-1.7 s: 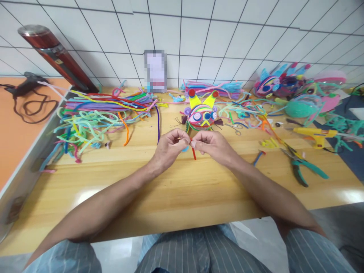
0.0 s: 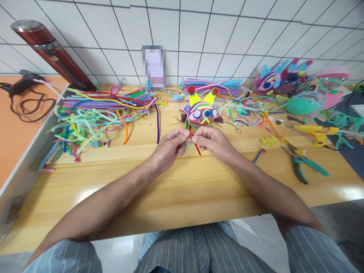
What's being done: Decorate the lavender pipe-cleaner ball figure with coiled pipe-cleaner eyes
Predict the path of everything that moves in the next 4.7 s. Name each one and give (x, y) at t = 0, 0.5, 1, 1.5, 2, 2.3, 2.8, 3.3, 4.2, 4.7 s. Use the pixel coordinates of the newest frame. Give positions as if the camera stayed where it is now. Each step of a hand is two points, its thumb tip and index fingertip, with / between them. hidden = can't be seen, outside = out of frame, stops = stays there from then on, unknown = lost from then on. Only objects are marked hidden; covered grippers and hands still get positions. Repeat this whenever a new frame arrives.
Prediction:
left hand: (193, 130)/(189, 138) (197, 137)/(189, 140) (196, 139)/(189, 140) (192, 131)/(187, 139) (197, 138)/(190, 140) (190, 129)/(187, 137) (194, 133)/(187, 138) (198, 137)/(188, 139) (194, 133)/(188, 138) (195, 138)/(190, 139)

